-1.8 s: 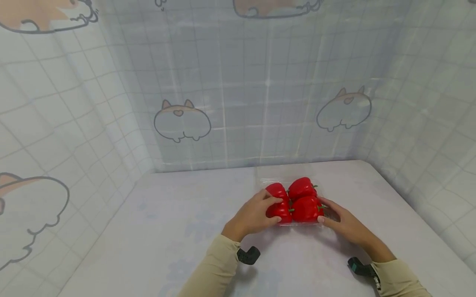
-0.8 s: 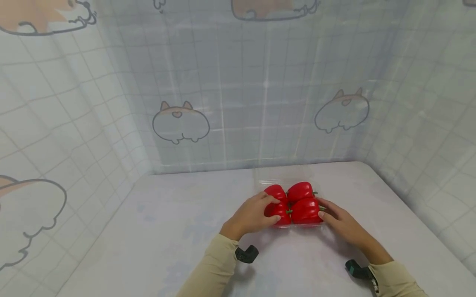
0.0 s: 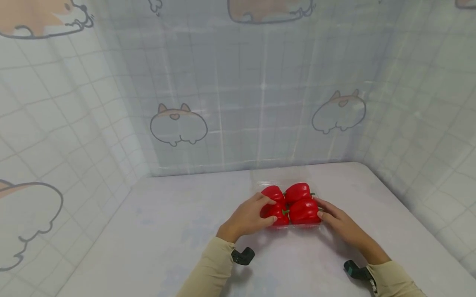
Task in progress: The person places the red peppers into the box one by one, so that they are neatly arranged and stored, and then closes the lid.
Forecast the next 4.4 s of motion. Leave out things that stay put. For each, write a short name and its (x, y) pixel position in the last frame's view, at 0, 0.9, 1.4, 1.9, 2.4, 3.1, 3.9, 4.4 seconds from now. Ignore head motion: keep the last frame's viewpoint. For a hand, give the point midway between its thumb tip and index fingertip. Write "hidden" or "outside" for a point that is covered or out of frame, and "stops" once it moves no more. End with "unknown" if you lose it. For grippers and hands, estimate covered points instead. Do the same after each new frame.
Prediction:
clear plastic box lid: (280, 177) (280, 177) (280, 177) (280, 177) (280, 175) (281, 171) (278, 156) (282, 150)
left hand: (270, 215) (256, 198) (248, 190) (246, 186) (246, 178) (247, 178) (245, 170) (246, 163)

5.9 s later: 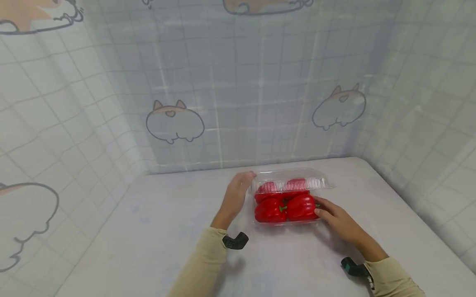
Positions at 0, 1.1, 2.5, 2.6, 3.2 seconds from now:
clear plastic box lid: (291, 179) (287, 197) stops
left hand: (247, 176) (253, 198) (257, 200) (256, 200) (257, 205)

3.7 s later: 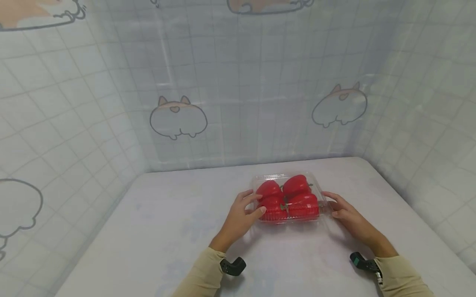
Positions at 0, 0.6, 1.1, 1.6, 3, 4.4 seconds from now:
left hand: (258, 204) (256, 201) (256, 202) (256, 201) (243, 204) (245, 212)

